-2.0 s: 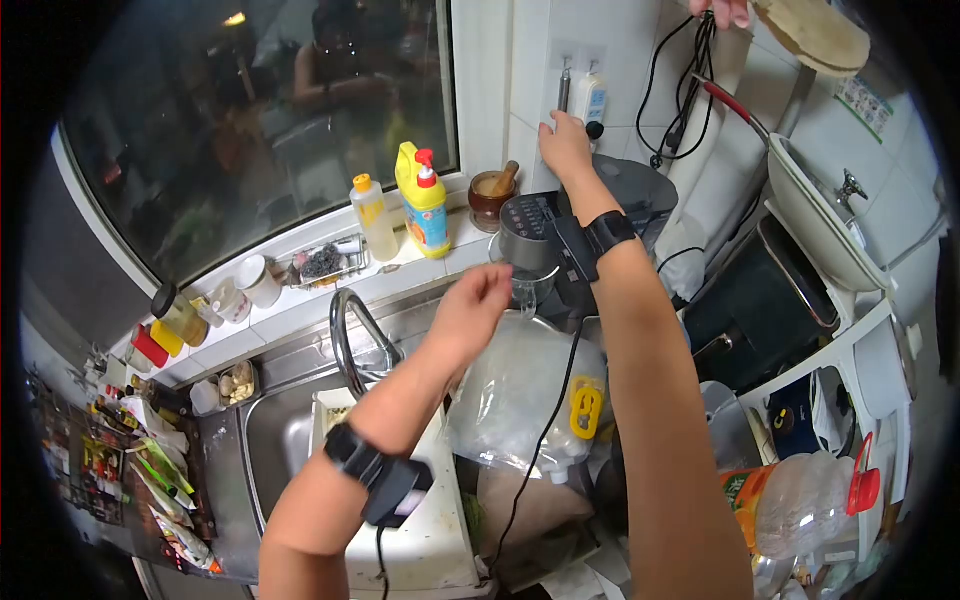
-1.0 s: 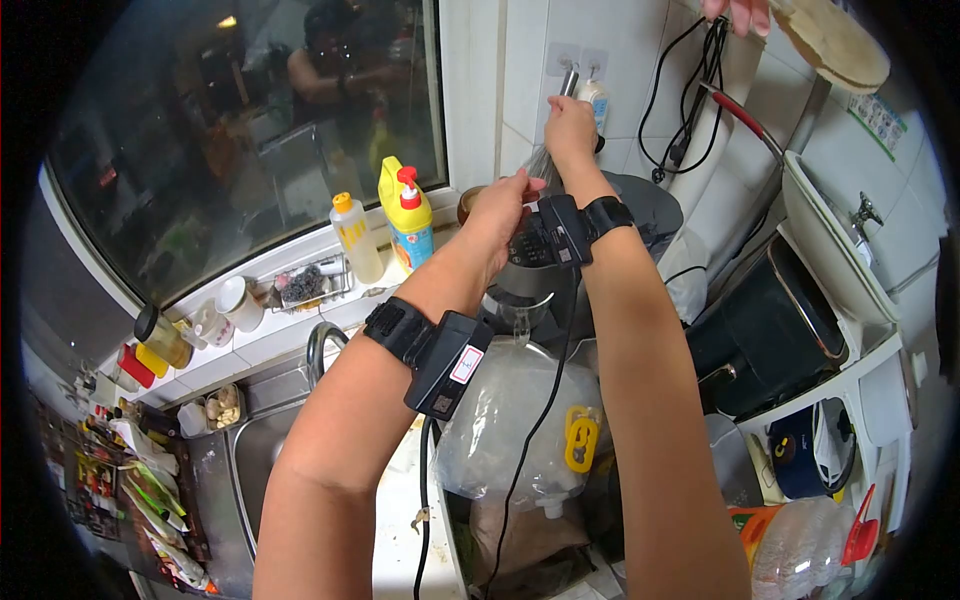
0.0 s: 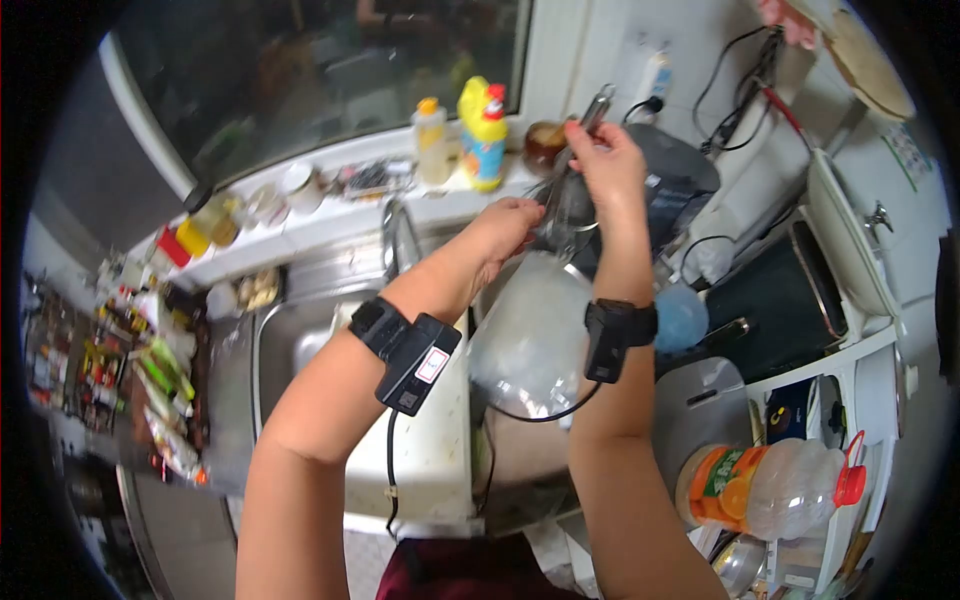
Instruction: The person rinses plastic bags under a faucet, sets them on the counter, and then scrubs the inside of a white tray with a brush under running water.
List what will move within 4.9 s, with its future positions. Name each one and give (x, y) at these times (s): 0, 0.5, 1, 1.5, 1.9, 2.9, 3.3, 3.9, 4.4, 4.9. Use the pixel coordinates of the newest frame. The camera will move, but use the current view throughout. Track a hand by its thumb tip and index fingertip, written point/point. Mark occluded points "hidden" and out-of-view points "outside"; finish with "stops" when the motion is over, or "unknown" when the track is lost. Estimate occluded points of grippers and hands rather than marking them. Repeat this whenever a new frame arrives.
metal-handled scrubbing brush: (573, 147) (363, 410) (364, 501) (431, 534) (445, 518) (356, 404) (362, 337) (354, 346) (357, 351) (392, 355)
left hand: (543, 210)/(544, 208) (366, 403)/(370, 391) (353, 490)/(352, 470) (438, 539)/(448, 515) (494, 564)/(515, 556) (350, 412)/(344, 404) (348, 414)/(343, 408) (355, 413)/(349, 406) (365, 372)/(370, 379) (403, 360)/(411, 372)
right hand: (568, 128)/(575, 128) (380, 400)/(386, 388) (394, 514)/(395, 493) (466, 553)/(466, 530) (481, 539)/(482, 511) (377, 408)/(369, 401) (382, 347)/(380, 344) (372, 351)/(371, 348) (372, 360)/(375, 355) (432, 304)/(437, 299)

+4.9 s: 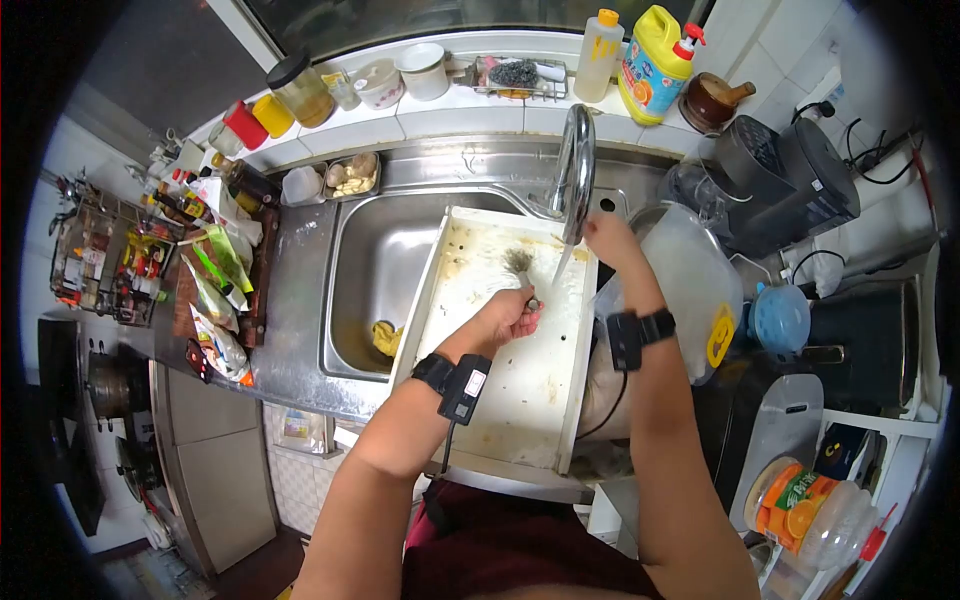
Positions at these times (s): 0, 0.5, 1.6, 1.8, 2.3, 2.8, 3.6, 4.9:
metal-handled scrubbing brush: (525, 280) (522, 277) (465, 301) (464, 275) (521, 263) (554, 274) (510, 273) (477, 251)
left hand: (531, 287)/(538, 303) (524, 286)/(529, 295) (453, 352)/(445, 337) (463, 358)/(456, 344) (474, 352)/(465, 339) (474, 355)/(463, 344) (471, 352)/(461, 341) (464, 351)/(454, 340)
right hand: (579, 232)/(582, 227) (559, 208)/(546, 180) (489, 314)/(487, 305) (477, 287)/(478, 283) (528, 282)/(531, 282) (554, 296)/(555, 297) (525, 290)/(525, 288) (491, 262)/(486, 253)

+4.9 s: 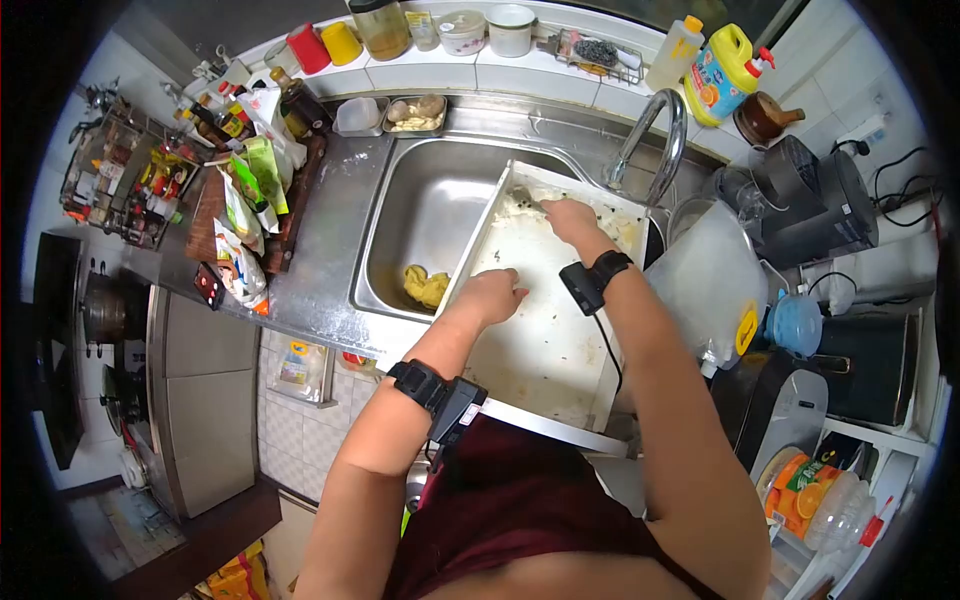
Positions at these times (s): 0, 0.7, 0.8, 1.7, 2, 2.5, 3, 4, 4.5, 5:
metal-handled scrubbing brush: (537, 206) (545, 245) (554, 263) (615, 266) (620, 248) (623, 245) (587, 230) (584, 227) (624, 241) (597, 238)
right hand: (551, 219)/(545, 209) (564, 261)/(562, 255) (578, 277)/(574, 272) (599, 286)/(598, 284) (608, 266)/(606, 267) (611, 265)/(609, 264) (582, 256)/(581, 253) (587, 251)/(585, 247) (610, 268)/(611, 262) (598, 259)/(600, 258)

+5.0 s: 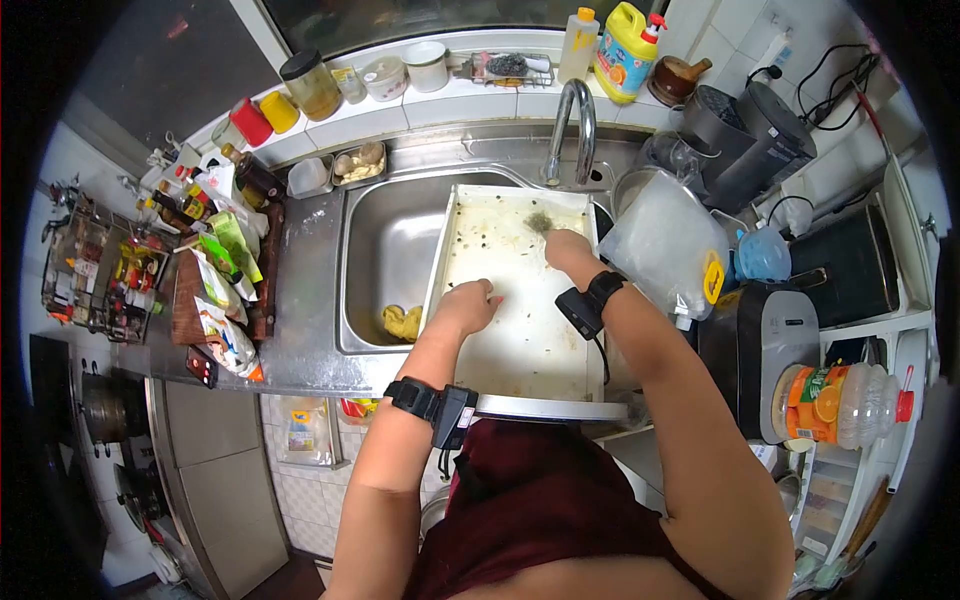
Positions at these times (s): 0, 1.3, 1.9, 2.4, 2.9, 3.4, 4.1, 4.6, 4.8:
metal-handled scrubbing brush: (547, 232) (542, 252) (497, 237) (496, 304) (533, 290) (536, 291) (487, 243) (516, 362) (508, 301)
left hand: (498, 299)/(486, 292) (496, 299)/(485, 292) (487, 301)/(477, 295) (477, 288)/(473, 289) stops
right hand: (553, 251)/(555, 250) (552, 268)/(557, 265) (515, 247)/(507, 238) (514, 311)/(498, 300) (560, 305)/(548, 294) (564, 304)/(556, 295) (513, 251)/(490, 240) (548, 352)/(521, 349) (540, 309)/(518, 298)

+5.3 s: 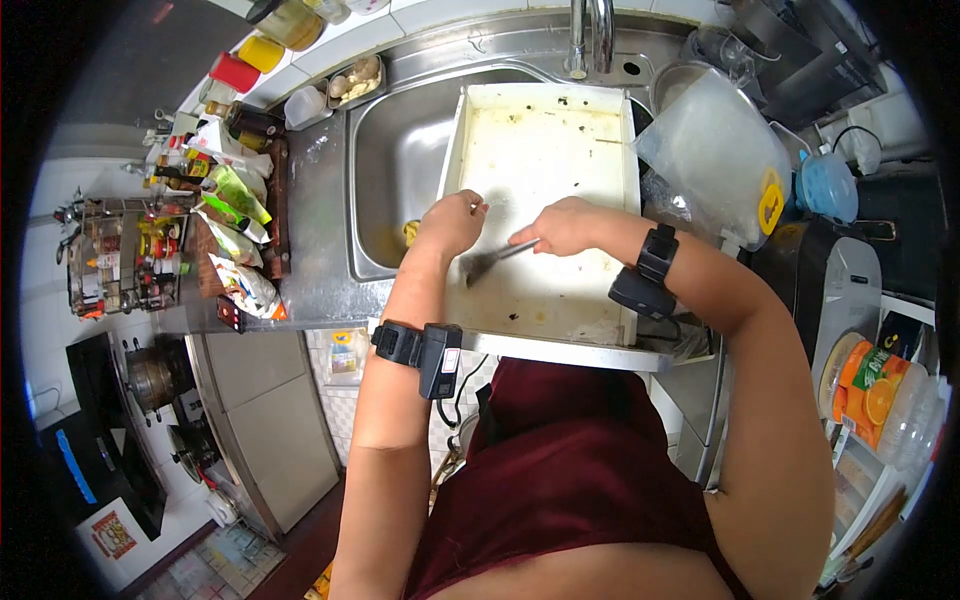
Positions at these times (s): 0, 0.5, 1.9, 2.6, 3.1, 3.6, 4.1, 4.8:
metal-handled scrubbing brush: (504, 252) (508, 245) (555, 258) (574, 183) (508, 171) (535, 237) (533, 284) (484, 269)
left hand: (482, 206)/(476, 205) (484, 206)/(475, 206) (520, 205)/(509, 195) (514, 215)/(502, 210) (511, 207)/(501, 203) stops
right hand: (541, 256)/(513, 247) (547, 235)/(520, 232) (582, 236)/(563, 235) (598, 157)/(590, 159) (550, 182)/(537, 175) (584, 218)/(555, 221) (568, 258)/(548, 261) (523, 252)/(515, 252)

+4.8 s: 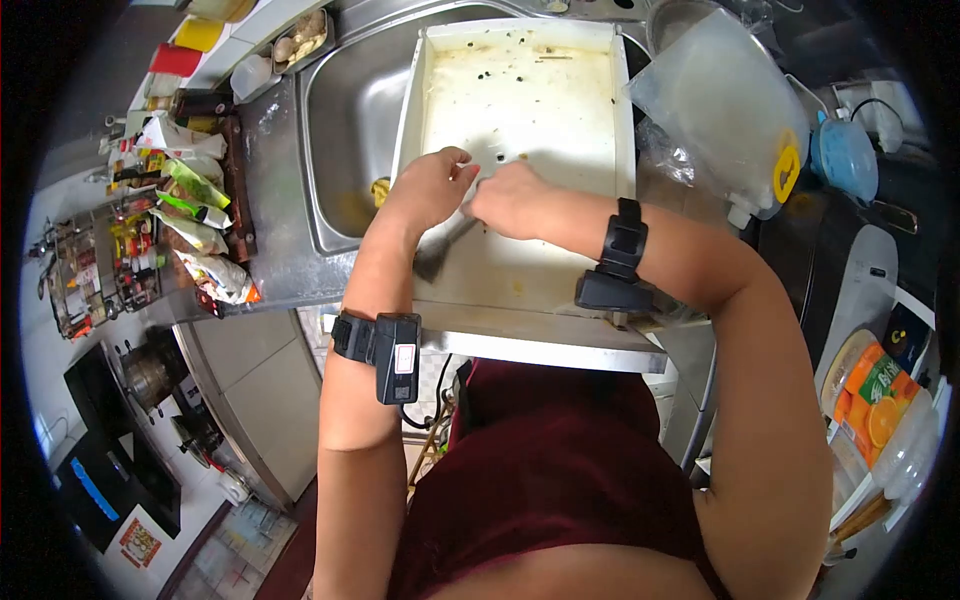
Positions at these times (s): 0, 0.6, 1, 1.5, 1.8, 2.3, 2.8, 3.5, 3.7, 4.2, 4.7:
metal-handled scrubbing brush: (450, 240) (500, 261) (595, 206) (554, 65) (506, 98) (523, 109) (562, 257) (606, 256) (608, 171) (580, 104) (492, 116)
left hand: (472, 167)/(460, 161) (473, 169)/(462, 163) (479, 172)/(470, 163) (480, 169)/(468, 160) (478, 171)/(468, 162) (478, 170)/(465, 162) (500, 180)/(488, 170) (526, 199)/(514, 187) (518, 198)/(505, 187) (500, 179)/(488, 167) (508, 168)/(505, 162)
right hand: (494, 218)/(486, 217) (543, 229)/(532, 232) (591, 159)/(593, 162) (588, 51)/(587, 51) (550, 107)/(549, 105) (568, 115)/(562, 112) (607, 245)/(580, 235) (637, 224)/(639, 213) (654, 167)/(652, 156) (624, 96)/(625, 91) (549, 121)/(514, 113)

